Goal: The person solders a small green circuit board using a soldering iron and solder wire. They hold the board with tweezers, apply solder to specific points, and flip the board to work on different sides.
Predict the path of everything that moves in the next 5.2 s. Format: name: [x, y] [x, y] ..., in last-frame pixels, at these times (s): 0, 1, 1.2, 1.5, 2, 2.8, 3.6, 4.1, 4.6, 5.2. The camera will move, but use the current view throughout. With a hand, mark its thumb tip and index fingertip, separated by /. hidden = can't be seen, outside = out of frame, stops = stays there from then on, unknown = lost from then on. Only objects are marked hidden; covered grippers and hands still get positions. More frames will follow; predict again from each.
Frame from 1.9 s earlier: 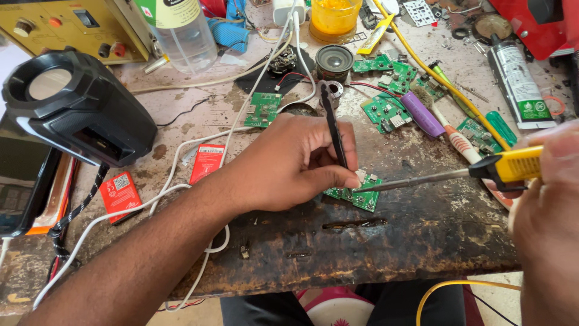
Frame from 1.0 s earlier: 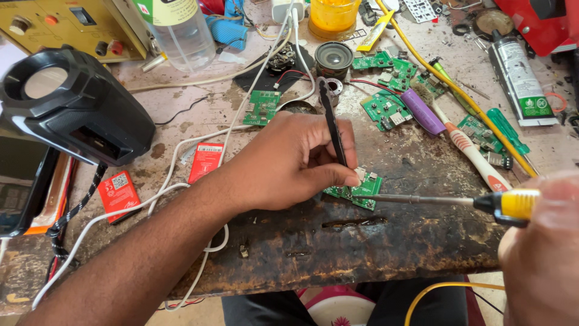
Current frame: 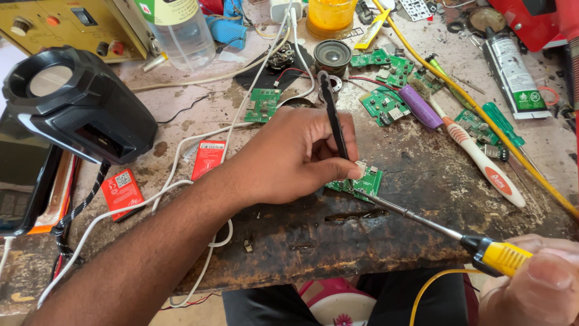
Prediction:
yellow soldering iron: [502, 257] [492, 259] [491, 258] [490, 258] [492, 259] [483, 262] [488, 260] [497, 256] [507, 260] [491, 251]
right hand: [571, 260]/[543, 246] [570, 269]/[545, 255] [567, 270]/[540, 256] [568, 269]/[541, 255] [570, 269]/[544, 257] [561, 273]/[537, 260] [559, 267]/[537, 257] [567, 267]/[544, 256] [571, 264]/[549, 256] [562, 263]/[541, 255]

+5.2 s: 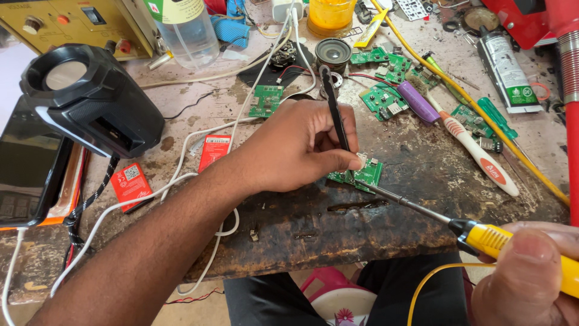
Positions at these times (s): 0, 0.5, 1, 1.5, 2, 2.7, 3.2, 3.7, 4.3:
yellow soldering iron: [489, 239] [490, 246] [491, 240] [487, 244] [476, 252] [540, 237] [451, 153] [432, 117] [367, 45]
black tweezers: [336, 114] [334, 113] [335, 113] [335, 113] [334, 114] [333, 115] [296, 74] [290, 60] [270, 37]
right hand: [557, 249]/[537, 242] [557, 248]/[540, 243] [552, 245]/[536, 240] [552, 248]/[536, 243] [541, 250]/[526, 246] [555, 239]/[541, 238] [377, 208]/[420, 171] [382, 172]/[411, 136] [340, 99]/[349, 66]

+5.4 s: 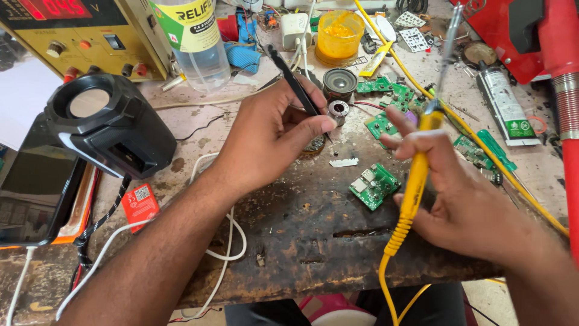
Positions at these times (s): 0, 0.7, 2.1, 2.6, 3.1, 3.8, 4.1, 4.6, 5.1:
yellow soldering iron: [428, 129] [498, 166] [455, 172] [431, 146] [563, 199] [486, 161] [519, 170] [420, 175] [420, 165]
black tweezers: [299, 92] [318, 114] [316, 121] [324, 119] [336, 135] [339, 151] [334, 149] [328, 148] [326, 149]
small green circuit board: [375, 186] [375, 186] [375, 186] [372, 171] [375, 171] [380, 177] [384, 187] [378, 186] [375, 178]
left hand: [330, 125]/[319, 112] [343, 142]/[328, 130] [340, 146]/[331, 139] [352, 156]/[343, 148] [360, 169]/[348, 158] [360, 174]/[352, 163] [356, 171]/[350, 163] [352, 175]/[345, 166] [350, 174]/[344, 166]
right hand: [391, 198]/[406, 155] [436, 178]/[452, 172] [399, 208]/[423, 185] [381, 188]/[407, 156] [563, 229]/[546, 203] [459, 173]/[481, 145] [491, 179]/[511, 146] [375, 215]/[410, 175] [377, 205]/[405, 166]

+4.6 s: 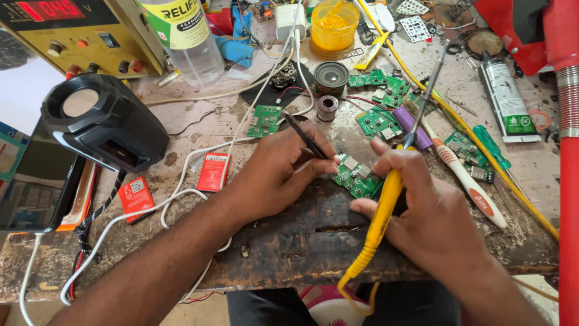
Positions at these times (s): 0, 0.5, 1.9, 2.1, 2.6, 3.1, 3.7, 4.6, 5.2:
yellow soldering iron: [398, 168] [399, 157] [399, 156] [400, 154] [491, 169] [402, 161] [417, 162] outside [547, 169]
black tweezers: [308, 140] [306, 141] [309, 145] [305, 144] [305, 144] [296, 134] [301, 134] [332, 158] [325, 148]
left hand: [332, 167]/[325, 157] [329, 166]/[323, 158] [332, 171]/[325, 160] [331, 170]/[323, 159] [329, 169]/[322, 160] [322, 159]/[317, 148] [329, 157]/[322, 150] [358, 179]/[348, 168] [353, 172]/[343, 163]
right hand: [354, 206]/[388, 167] [357, 197]/[383, 158] [364, 192]/[384, 155] [364, 192]/[384, 155] [439, 176]/[467, 141] [344, 205]/[387, 157] [373, 206]/[403, 164] outside/[567, 183] outside/[554, 174]

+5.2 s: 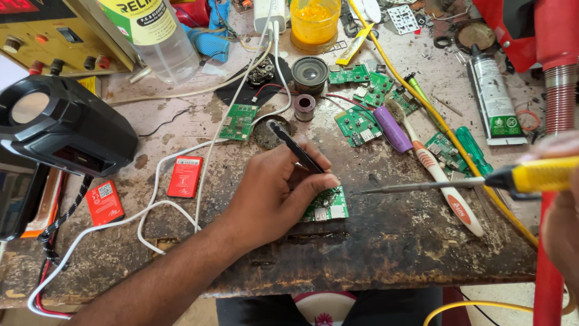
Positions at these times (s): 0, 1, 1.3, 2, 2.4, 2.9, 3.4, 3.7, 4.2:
yellow soldering iron: [536, 176] [469, 114] [463, 113] [493, 125] [501, 131] [496, 136] [492, 139] [490, 141] [490, 148]
black tweezers: [301, 154] [297, 144] [297, 145] [286, 174] [284, 180] [288, 180] stops
left hand: [331, 179]/[321, 169] [328, 174]/[318, 165] [328, 175]/[318, 167] [323, 193]/[316, 186] [325, 193]/[314, 189] [326, 195]/[315, 191] stops
right hand: [576, 169]/[543, 181] [494, 79]/[491, 89] [488, 78]/[482, 92] [525, 103]/[509, 121] [534, 113]/[509, 129] [532, 112]/[510, 133] [527, 117]/[507, 134] [521, 119]/[502, 140] [524, 124]/[504, 142]

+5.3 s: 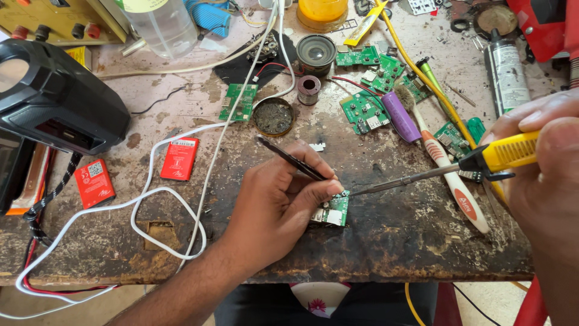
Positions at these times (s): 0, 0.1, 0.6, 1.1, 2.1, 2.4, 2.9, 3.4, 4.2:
yellow soldering iron: [507, 152] [505, 154] [508, 155] [522, 154] [523, 162] [517, 163] [509, 163] [509, 172] [510, 165]
right hand: [556, 134]/[531, 148] [554, 133]/[529, 149] [558, 138]/[533, 152] [571, 132]/[545, 149] outside/[547, 158] outside/[545, 155] [569, 152]/[540, 153] [562, 159]/[533, 158] [567, 151]/[539, 153]

